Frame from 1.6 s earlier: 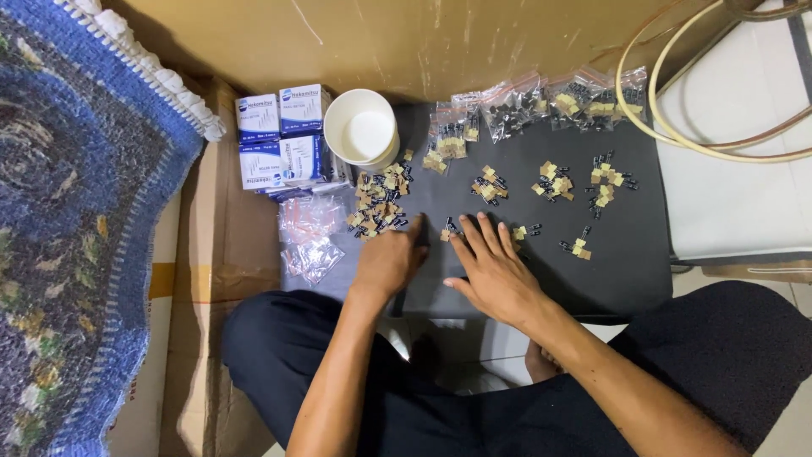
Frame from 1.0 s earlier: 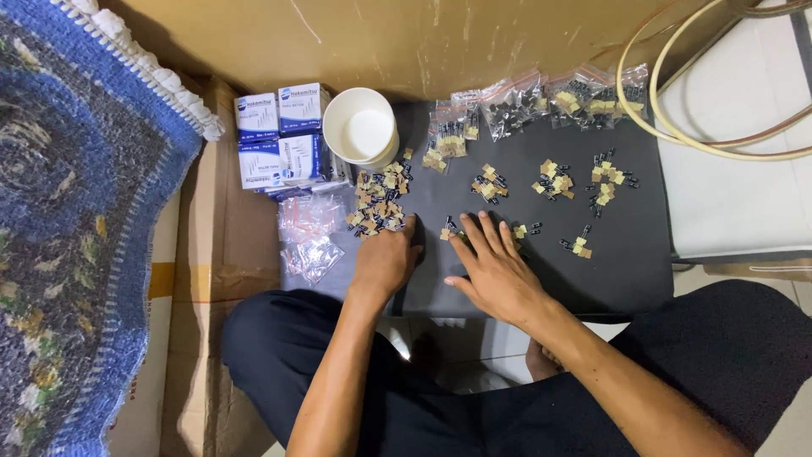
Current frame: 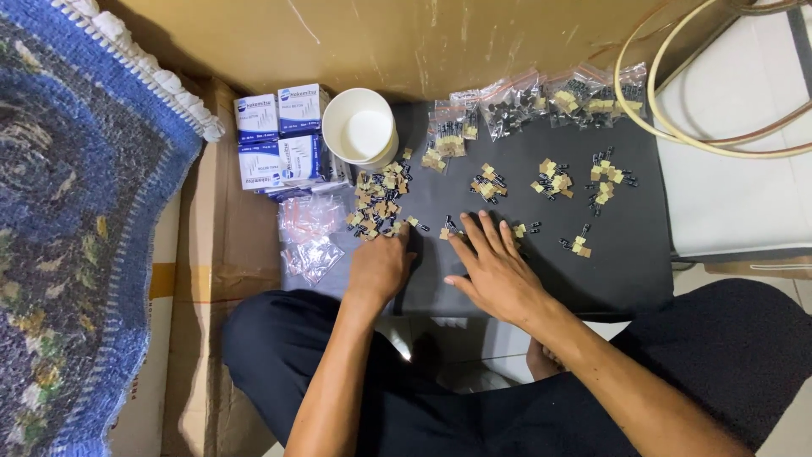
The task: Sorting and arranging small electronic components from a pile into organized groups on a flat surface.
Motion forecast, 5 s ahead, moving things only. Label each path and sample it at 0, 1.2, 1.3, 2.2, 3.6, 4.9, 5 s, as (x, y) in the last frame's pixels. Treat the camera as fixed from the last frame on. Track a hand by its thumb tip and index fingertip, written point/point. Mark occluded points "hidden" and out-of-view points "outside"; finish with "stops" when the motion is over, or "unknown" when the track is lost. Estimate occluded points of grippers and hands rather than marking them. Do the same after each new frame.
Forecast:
bunch of black capacitors with tan tape tabs: (523, 231) (523, 231) (523, 231) (523, 231) (523, 231) (454, 233) (453, 233)
black capacitor with tan tab: (416, 223) (412, 227) (410, 227) (432, 232) hidden hidden hidden
left hand: (413, 258)/(405, 230) (414, 264)/(418, 232) (414, 265)/(418, 233) (425, 256)/(426, 224) (490, 268)/(457, 219) (468, 235)/(453, 196) (468, 235)/(455, 196)
right hand: (447, 279)/(452, 237) (431, 272)/(430, 232) (428, 274)/(423, 229) (440, 277)/(443, 235) (544, 268)/(581, 228) (456, 251)/(453, 226) (460, 246)/(457, 228)

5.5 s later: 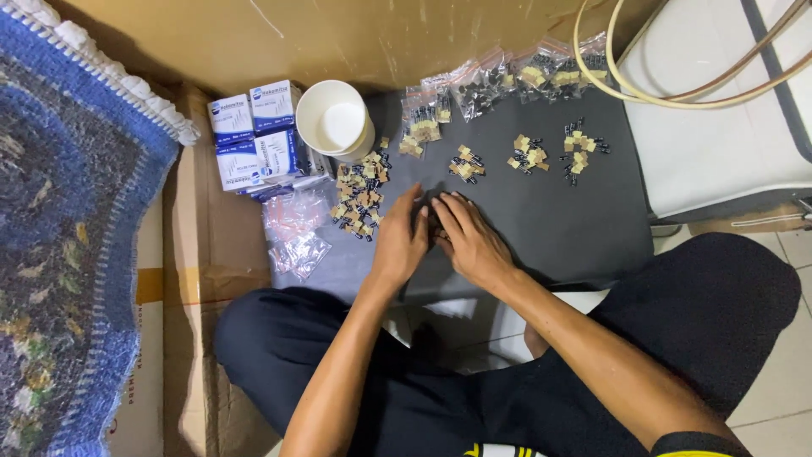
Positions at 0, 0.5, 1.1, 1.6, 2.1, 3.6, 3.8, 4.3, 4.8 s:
bunch of black capacitors with tan tape tabs: (430, 222) (425, 212) hidden hidden hidden (602, 206) stops
few black capacitors with yellow tabs: hidden hidden hidden hidden hidden (383, 218) (395, 215) (406, 217) (410, 219)
left hand: (426, 210)/(421, 182) (431, 213)/(420, 183) (455, 228)/(450, 203) (454, 229)/(450, 204) (453, 232)/(450, 207) (366, 204)/(362, 185) (372, 204)/(362, 186) (403, 233)/(404, 210) (400, 227)/(406, 208)
right hand: (436, 234)/(435, 202) (435, 237)/(427, 222) (544, 232)/(540, 212) (588, 205)/(593, 188) (586, 202)/(593, 183) (395, 222)/(392, 219) (409, 217)/(407, 220) (427, 234)/(413, 222) (429, 236)/(420, 225)

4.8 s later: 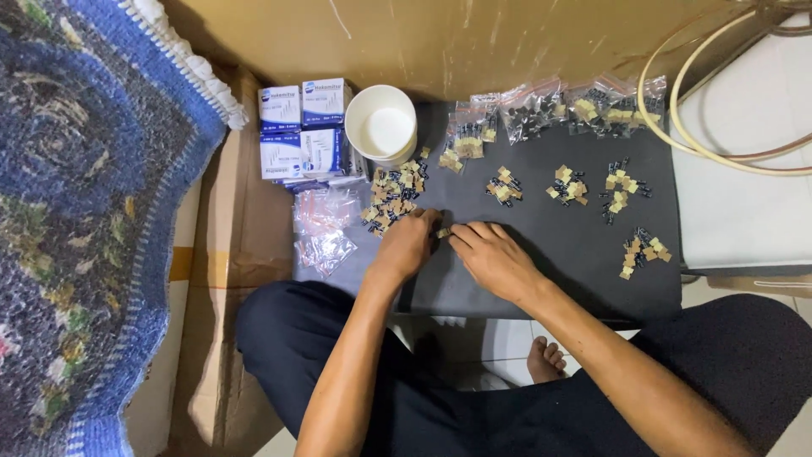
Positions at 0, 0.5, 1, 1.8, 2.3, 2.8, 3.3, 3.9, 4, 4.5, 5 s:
left hand: (430, 239)/(438, 221) (432, 242)/(435, 225) (433, 245)/(432, 240) (426, 235)/(420, 230) (429, 244)/(422, 236) (427, 244)/(430, 240) (426, 241)/(431, 238) (429, 240)/(434, 240) (429, 239)/(433, 239) (428, 231)/(434, 231) (391, 220)/(407, 210)
right hand: (459, 253)/(451, 240) (455, 244)/(449, 237) (453, 239)/(450, 239) (472, 237)/(463, 231) (468, 243)/(458, 236) (465, 236)/(459, 239) (462, 233)/(452, 236) (457, 233)/(450, 238) (459, 234)/(450, 238) (463, 227)/(451, 228) (446, 271)/(445, 238)

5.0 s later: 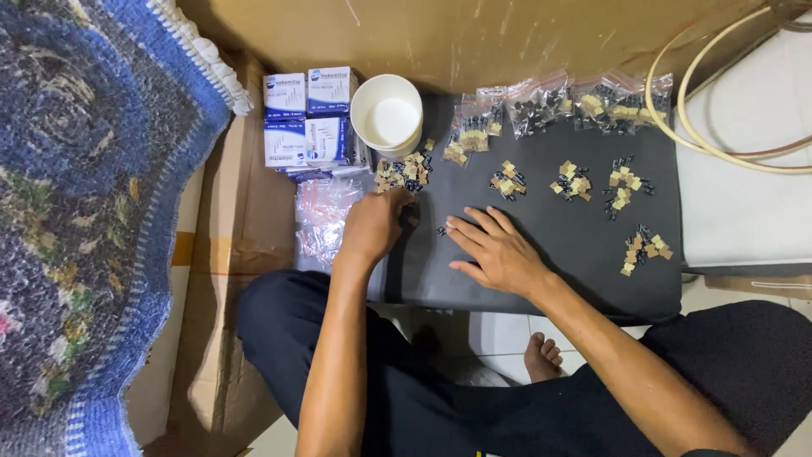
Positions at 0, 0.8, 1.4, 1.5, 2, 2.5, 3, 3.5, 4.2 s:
few black capacitors with yellow tabs: (444, 230) (462, 224) (464, 225) (463, 226) (464, 227) (459, 225) (454, 231) (454, 231) (461, 226)
left hand: (395, 212)/(411, 202) (420, 239)/(435, 219) (436, 227)/(433, 224) (440, 230)/(437, 226) (426, 232)/(430, 228) (441, 231)/(447, 227) (399, 247)/(396, 241) (402, 226)/(393, 221) (439, 222)/(441, 213)
right hand: (449, 264)/(449, 231) (465, 247)/(467, 227) (467, 250)/(469, 231) (466, 251)/(468, 232) (468, 250)/(469, 232) (466, 252)/(467, 232) (448, 247)/(451, 226) (448, 241)/(450, 222) (466, 232)/(468, 218)

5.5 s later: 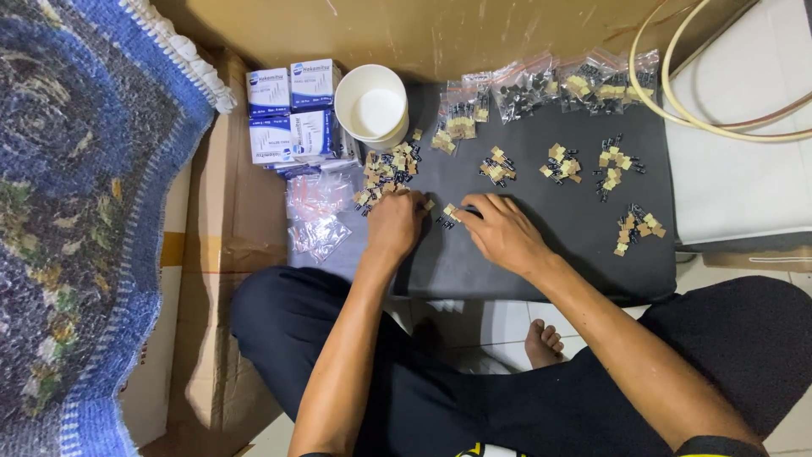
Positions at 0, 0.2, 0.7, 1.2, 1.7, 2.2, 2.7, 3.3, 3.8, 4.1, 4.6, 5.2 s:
few black capacitors with yellow tabs: (448, 215) (451, 215) (450, 215) (446, 214) (447, 214) (446, 216) hidden hidden hidden hidden hidden (512, 217)
left hand: (423, 216)/(421, 209) (429, 216)/(430, 212) (434, 214)/(440, 210) (439, 220)/(438, 207) (437, 217)/(441, 207) (418, 212)/(424, 205) (399, 214)/(401, 205) (415, 222)/(408, 211) (368, 220)/(377, 213) (370, 219)/(380, 213) (376, 218)/(384, 221) (425, 219)/(429, 215)
right hand: (471, 225)/(460, 217) (471, 224)/(462, 216) (474, 222)/(465, 217) (473, 227)/(455, 218) (474, 225)/(458, 219) (458, 228)/(449, 211) (435, 270)/(433, 219) (463, 264)/(463, 216) (487, 260)/(493, 213) (486, 261)/(488, 215) (469, 259)/(470, 213) (449, 231)/(446, 211)

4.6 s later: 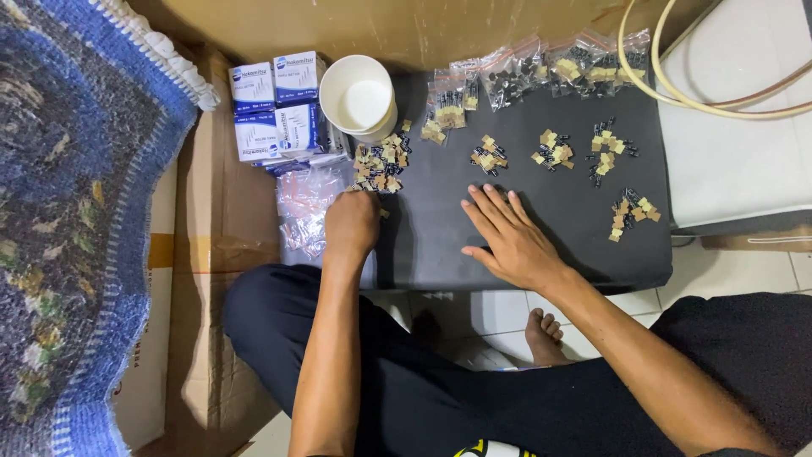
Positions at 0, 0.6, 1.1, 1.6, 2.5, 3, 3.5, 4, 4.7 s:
pair of capacitors with tan tabs: hidden hidden hidden (377, 212) (386, 215) (404, 214) stops
left hand: (369, 212)/(377, 214) (417, 210)/(420, 207) (399, 198)/(394, 189) (379, 190)/(368, 173) (381, 189)/(371, 171) (384, 191)/(376, 173) stops
right hand: (463, 250)/(462, 203) (441, 222)/(438, 202) (434, 215)/(428, 209) (443, 207)/(437, 203) (397, 248)/(393, 223) (409, 243)/(412, 237) (421, 224)/(412, 228) (436, 208)/(426, 205) (417, 215)/(412, 209)

